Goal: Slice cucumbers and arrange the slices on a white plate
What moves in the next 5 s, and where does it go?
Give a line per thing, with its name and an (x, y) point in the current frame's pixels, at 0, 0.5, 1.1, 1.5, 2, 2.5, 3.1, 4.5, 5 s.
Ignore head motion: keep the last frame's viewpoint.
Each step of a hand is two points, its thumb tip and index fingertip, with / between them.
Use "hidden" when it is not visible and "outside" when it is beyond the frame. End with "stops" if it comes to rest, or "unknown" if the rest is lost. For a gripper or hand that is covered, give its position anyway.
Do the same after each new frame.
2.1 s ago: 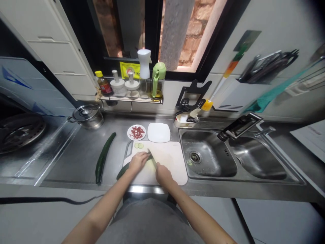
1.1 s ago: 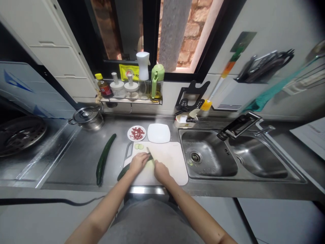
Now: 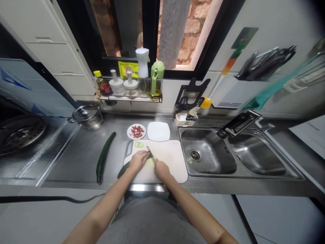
kitchen knife with black handle: (153, 159) (154, 161) (153, 159) (154, 162) (153, 159) (153, 161) (153, 160) (156, 165) (160, 171)
right hand: (158, 165)/(156, 163) (158, 167)/(156, 165) (158, 164)/(155, 163) (159, 168)/(157, 167) (157, 165)/(154, 164) (158, 167)/(155, 165) (158, 167)/(155, 166) (161, 173)/(158, 171) (165, 177)/(163, 175)

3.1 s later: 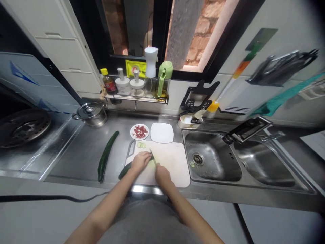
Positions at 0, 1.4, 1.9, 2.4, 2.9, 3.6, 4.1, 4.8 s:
kitchen knife with black handle: (155, 162) (158, 167) (162, 174) (168, 167) (170, 166) (174, 167) stops
thin cucumber slice: hidden hidden hidden (157, 159) (157, 159) (146, 148) stops
left hand: (150, 157)/(153, 156) (150, 157)/(153, 156) (150, 157)/(152, 156) (147, 151)/(149, 149) (157, 162)/(158, 156) (145, 148)/(145, 147) (144, 145)/(144, 145) (142, 147)/(140, 144)
right hand: (160, 169)/(157, 168) (163, 176)/(160, 173) (167, 180)/(164, 178) (171, 171)/(168, 164) (174, 170)/(170, 163) (179, 171)/(176, 165) (179, 171)/(175, 166) (178, 168)/(176, 167)

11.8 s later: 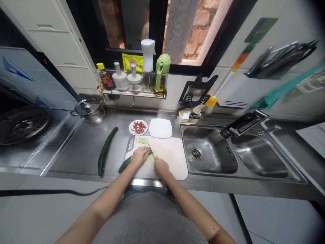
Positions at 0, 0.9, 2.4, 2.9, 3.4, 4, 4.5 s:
kitchen knife with black handle: (154, 157) (154, 157) (155, 160) (154, 155) (156, 162) (164, 162) (171, 156)
right hand: (158, 163)/(156, 161) (158, 163)/(156, 162) (160, 166)/(157, 165) (157, 161)/(155, 159) (161, 169)/(158, 167) (169, 168)/(166, 165) (175, 159)/(171, 152)

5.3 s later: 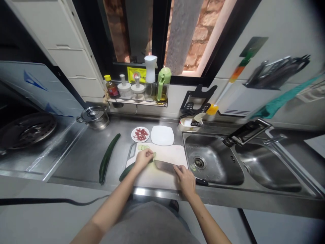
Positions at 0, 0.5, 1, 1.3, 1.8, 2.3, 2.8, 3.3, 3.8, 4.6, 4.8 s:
kitchen knife with black handle: (173, 169) (174, 169) (172, 169) (172, 168) (172, 167) (173, 165) (163, 165) (158, 165) (159, 168) (156, 164) (156, 163)
thin cucumber slice: (153, 155) (150, 150) stops
left hand: (152, 155)/(153, 154) (147, 148)/(148, 146) (149, 150)/(149, 149) (149, 149)/(149, 148) (148, 148)/(148, 147) (149, 157)/(149, 155) (150, 159)/(152, 158) stops
right hand: (180, 174)/(174, 166) (180, 174)/(174, 166) (179, 174)/(173, 167) (178, 173)/(172, 167) (176, 171)/(174, 166) (174, 168)/(172, 170) (165, 169)/(163, 168) (161, 170)/(160, 169) (163, 173)/(160, 172) (161, 170)/(157, 167) (160, 169)/(157, 166)

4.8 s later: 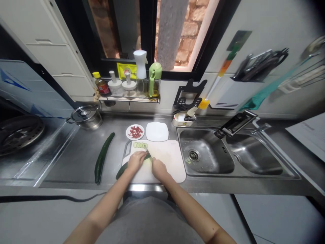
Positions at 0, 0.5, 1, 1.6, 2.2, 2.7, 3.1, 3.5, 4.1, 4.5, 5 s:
kitchen knife with black handle: (152, 159) (153, 162) (153, 162) (152, 160) (152, 161) (153, 164) (153, 165) (154, 166) (152, 161) (154, 166) (151, 161)
right hand: (156, 164)/(152, 162) (158, 168)/(155, 166) (158, 168)/(155, 166) (155, 166)/(152, 163) (155, 168)/(153, 165) (157, 170)/(154, 168) unknown

